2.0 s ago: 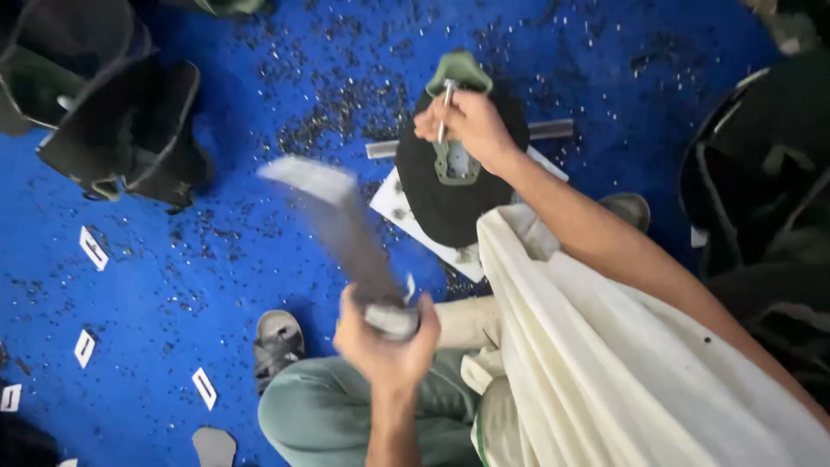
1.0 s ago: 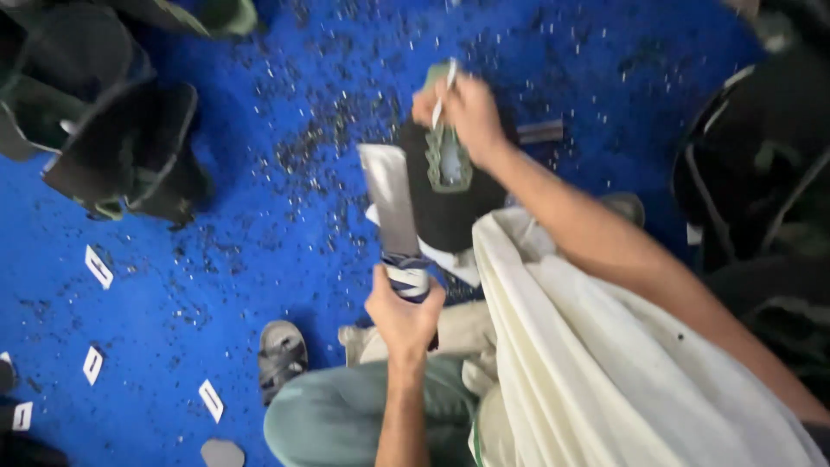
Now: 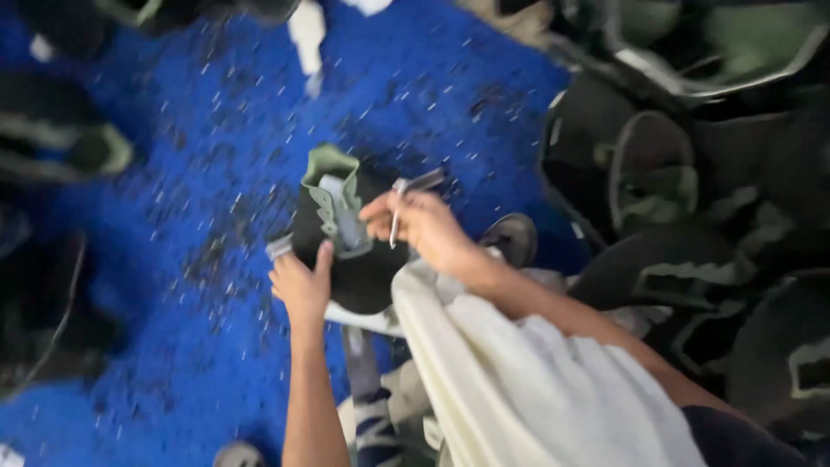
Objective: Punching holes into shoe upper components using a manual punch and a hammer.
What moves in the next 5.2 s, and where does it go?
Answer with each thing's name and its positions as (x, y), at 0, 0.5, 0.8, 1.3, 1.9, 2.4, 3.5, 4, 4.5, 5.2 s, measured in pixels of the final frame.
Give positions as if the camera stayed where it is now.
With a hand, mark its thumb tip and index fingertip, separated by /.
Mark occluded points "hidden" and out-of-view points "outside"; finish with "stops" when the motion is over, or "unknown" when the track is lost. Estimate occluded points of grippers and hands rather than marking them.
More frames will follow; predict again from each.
flat metal bar hammer with cloth-wrapped handle: (366, 389) (366, 389) (366, 389) (366, 389) (366, 389) (360, 386) (348, 337) outside outside outside
metal hole punch: (396, 211) (603, 185) (501, 186) (393, 224) (419, 273) (382, 221) (390, 202) (377, 226) (370, 202) (369, 188)
black shoe upper with green trim: hidden (630, 141) (486, 227) (325, 306) (350, 249) (360, 247) stops
left hand: (326, 248)/(290, 245) (324, 315)/(343, 309) (406, 332)/(387, 297) (316, 312)/(294, 290) (361, 315)/(366, 277) (408, 400)/(371, 365) (402, 368)/(374, 361) (379, 435)/(340, 428) (367, 411)/(329, 415) (374, 375)/(329, 377)
right hand: (397, 194)/(380, 208) (594, 199)/(609, 189) (475, 199)/(493, 171) (380, 259)/(366, 208) (425, 269)/(394, 248) (381, 227)/(381, 228) (378, 214)/(372, 224) (375, 228)/(361, 227) (365, 206)/(364, 212) (364, 198)/(363, 201)

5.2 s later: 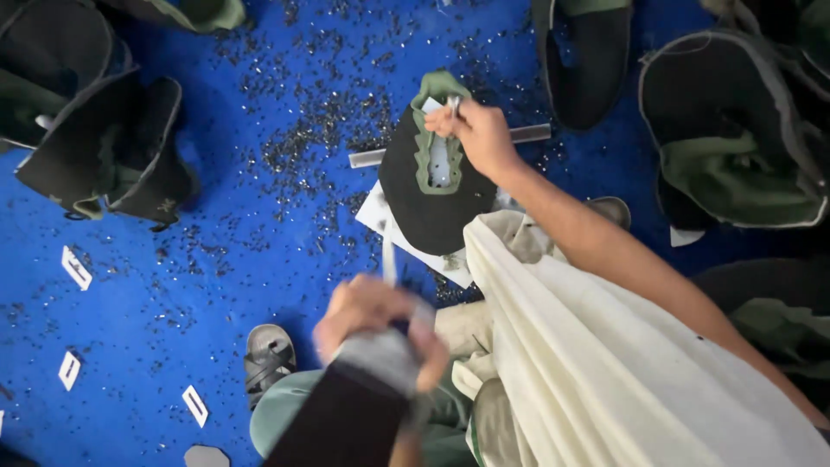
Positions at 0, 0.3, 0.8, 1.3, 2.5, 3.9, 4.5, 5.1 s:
flat metal bar hammer with cloth-wrapped handle: (353, 409) (407, 226) (428, 233) (348, 457) (342, 411) (401, 267) (423, 371) (423, 371)
metal hole punch: (454, 109) (464, 85) (467, 102) (416, 152) (417, 133) (474, 80) (615, 50) (513, 165)
black shoe upper with green trim: (437, 171) (437, 171) (437, 171) (437, 171) (437, 171) (437, 171) (435, 122) hidden
black shoe upper with green trim: (582, 54) (582, 54) (582, 54) (582, 54) (582, 54) (582, 54) (586, 25) (421, 200)
left hand: (433, 305)/(386, 295) (439, 276)/(413, 269) (449, 272)/(421, 250) (399, 437)/(348, 419) (410, 337)/(363, 338) (429, 308)/(402, 296) (399, 112)/(376, 90) (400, 231)/(390, 203)
right hand: (445, 119)/(443, 123) (460, 87)/(454, 94) (446, 101)/(442, 100) (408, 162)/(402, 165) (410, 143)/(410, 147) (453, 95)/(443, 94) (581, 51)/(592, 35) (482, 194)/(495, 171)

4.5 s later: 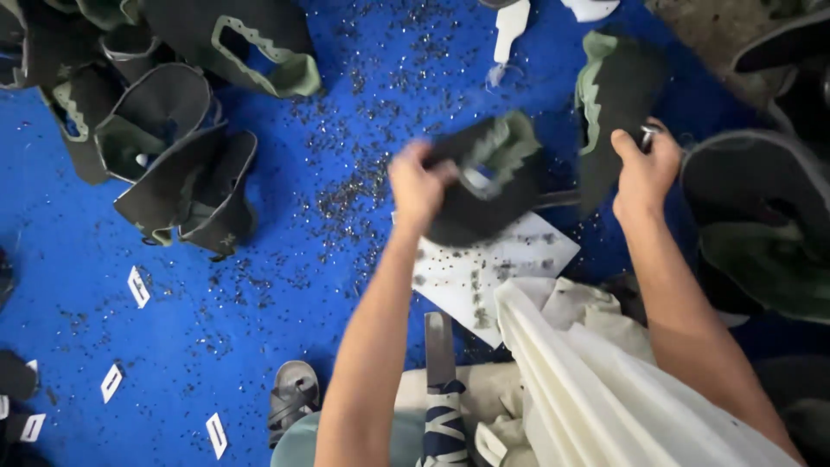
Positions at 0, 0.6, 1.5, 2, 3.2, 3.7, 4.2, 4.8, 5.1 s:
flat metal bar hammer with cloth-wrapped handle: (442, 396) (442, 396) (442, 396) (445, 353) (374, 297) (433, 276) (452, 271) (460, 261) (420, 340)
metal hole punch: (647, 135) (549, 223) (504, 211) (485, 206) (486, 205) (500, 186) (500, 190) (504, 165) (492, 157)
black shoe upper with green trim: (617, 114) (476, 236) (482, 221) stops
left hand: (450, 169)/(433, 149) (442, 269)/(437, 242) (471, 302)/(480, 271) (485, 415)/(439, 354) (454, 380)/(412, 352) (462, 332)/(439, 323) (474, 323)/(451, 311) (476, 319)/(455, 308) (449, 353)/(400, 338)
right hand: (616, 133)/(627, 121) (518, 245)/(532, 227) (515, 280)/(499, 247) (481, 214)/(470, 208) (479, 210)/(476, 212) (488, 191)/(486, 192) (484, 199)/(476, 197) (490, 170)/(487, 176) (484, 164)/(479, 164)

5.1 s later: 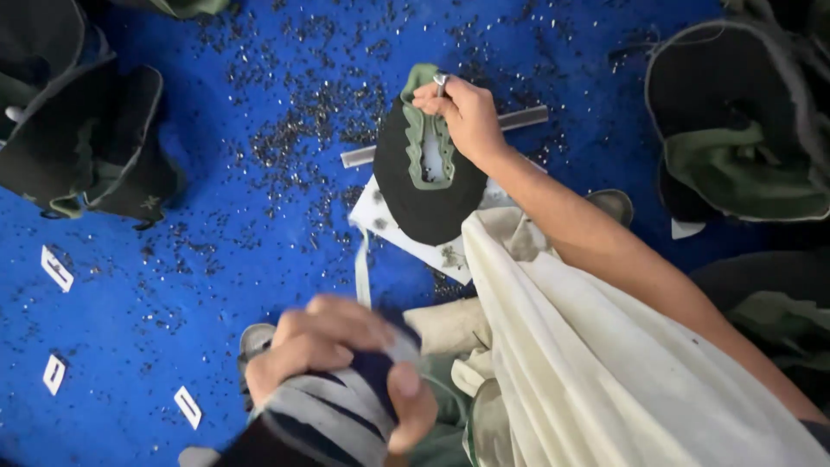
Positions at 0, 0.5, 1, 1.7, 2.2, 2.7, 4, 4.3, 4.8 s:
flat metal bar hammer with cloth-wrapped handle: (318, 422) (360, 265) (377, 308) (396, 250) (401, 232) (407, 211) (416, 345) stops
metal hole punch: (441, 87) (435, 112) (412, 180) (421, 149) (413, 141) hidden (514, 124) (530, 137) (586, 145)
black shoe upper with green trim: (431, 163) (431, 163) (431, 163) (431, 163) (431, 163) (431, 163) (430, 115) hidden hidden
left hand: (399, 358)/(338, 348) (421, 309)/(390, 311) (419, 301)/(397, 303) (430, 288)/(407, 285) (427, 272)/(404, 266) (429, 252)/(400, 251) (377, 88)/(370, 92) (375, 143)/(351, 111) (412, 165)/(401, 149)
right hand: (433, 98)/(427, 98) (432, 100)/(426, 107) (410, 182)/(398, 178) (411, 156)/(403, 156) (417, 150)/(402, 140) (411, 138)/(399, 129) (507, 121)/(502, 114) (532, 136)/(521, 118) (576, 143)/(578, 127)

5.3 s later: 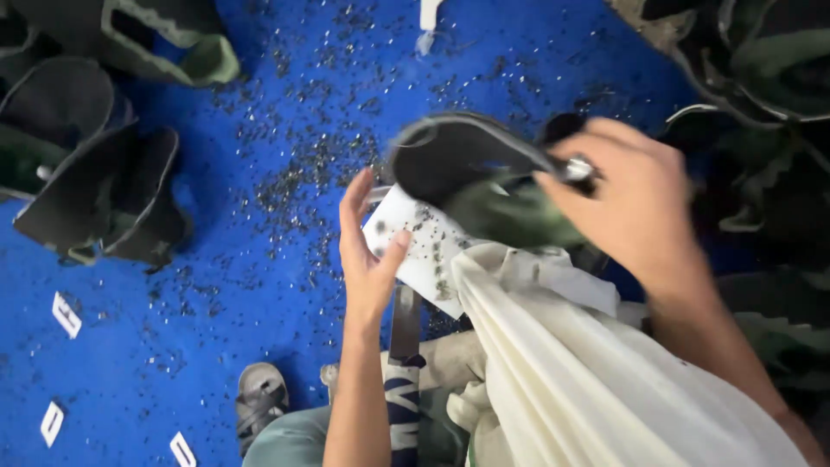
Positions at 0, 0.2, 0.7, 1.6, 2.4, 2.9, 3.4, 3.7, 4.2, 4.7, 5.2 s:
flat metal bar hammer with cloth-wrapped handle: (403, 370) (403, 370) (403, 370) (401, 346) (406, 274) (338, 405) (284, 318) (415, 247) (388, 288) (230, 375) (406, 232)
metal hole punch: (577, 170) (510, 162) (463, 91) (440, 185) (443, 180) (445, 177) (439, 156) (438, 160) (436, 166) (446, 134) (431, 163)
black shoe upper with green trim: (486, 182) (431, 187) (423, 113) (427, 203) stops
left hand: (406, 230)/(365, 175) (379, 197)/(358, 157) (378, 161)/(398, 116) (424, 388)/(390, 342) (425, 322)/(404, 320) (412, 416)/(343, 401) (413, 333)/(368, 323) (444, 304)/(412, 286) (425, 285)/(406, 287) (394, 358)/(343, 344) (434, 267)/(410, 263)
right hand: (545, 175)/(557, 153) (475, 174)/(483, 151) (464, 109)/(438, 76) (432, 192)/(430, 194) (429, 221)/(416, 213) (437, 180)/(434, 183) (431, 157)/(427, 162) (433, 187)/(421, 180) (435, 167)/(420, 161) (448, 115)/(442, 124) (428, 164)/(417, 152)

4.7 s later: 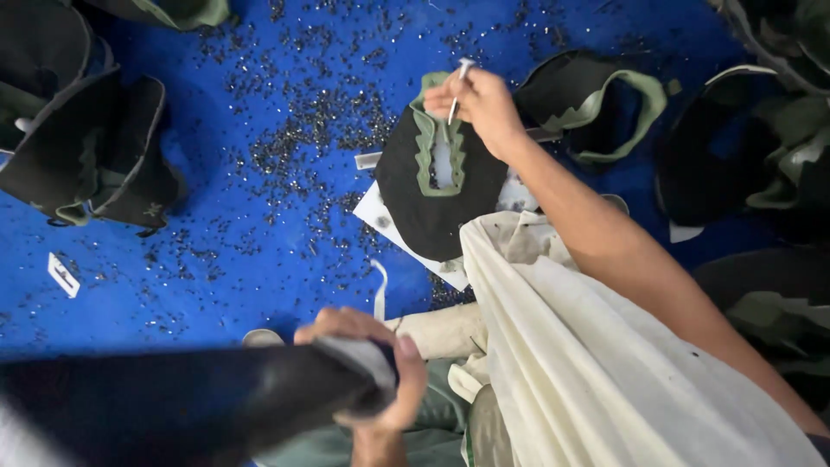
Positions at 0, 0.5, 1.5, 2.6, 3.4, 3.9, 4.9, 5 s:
flat metal bar hammer with cloth-wrapped handle: (207, 396) (416, 206) (394, 262) (397, 235) (329, 253) (380, 279) (379, 326) (379, 326)
metal hole punch: (458, 91) (441, 125) (428, 155) (420, 143) (431, 94) (478, 84) hidden hidden
black shoe upper with green trim: (591, 106) (591, 106) (591, 106) (591, 106) (591, 106) (591, 106) (475, 133) (459, 178)
left hand: (399, 343)/(345, 328) (442, 241)/(417, 236) (426, 303)/(403, 296) (424, 278)/(398, 269) (405, 300)/(371, 305) (416, 332)/(381, 317) (393, 155)/(336, 56) (390, 207)/(339, 121)
right hand: (461, 69)/(454, 79) (437, 126)/(425, 112) (418, 166)/(417, 171) (423, 155)/(403, 143) (421, 84)/(425, 96) (468, 90)/(458, 95) (547, 159)/(534, 123) (519, 189)/(500, 156)

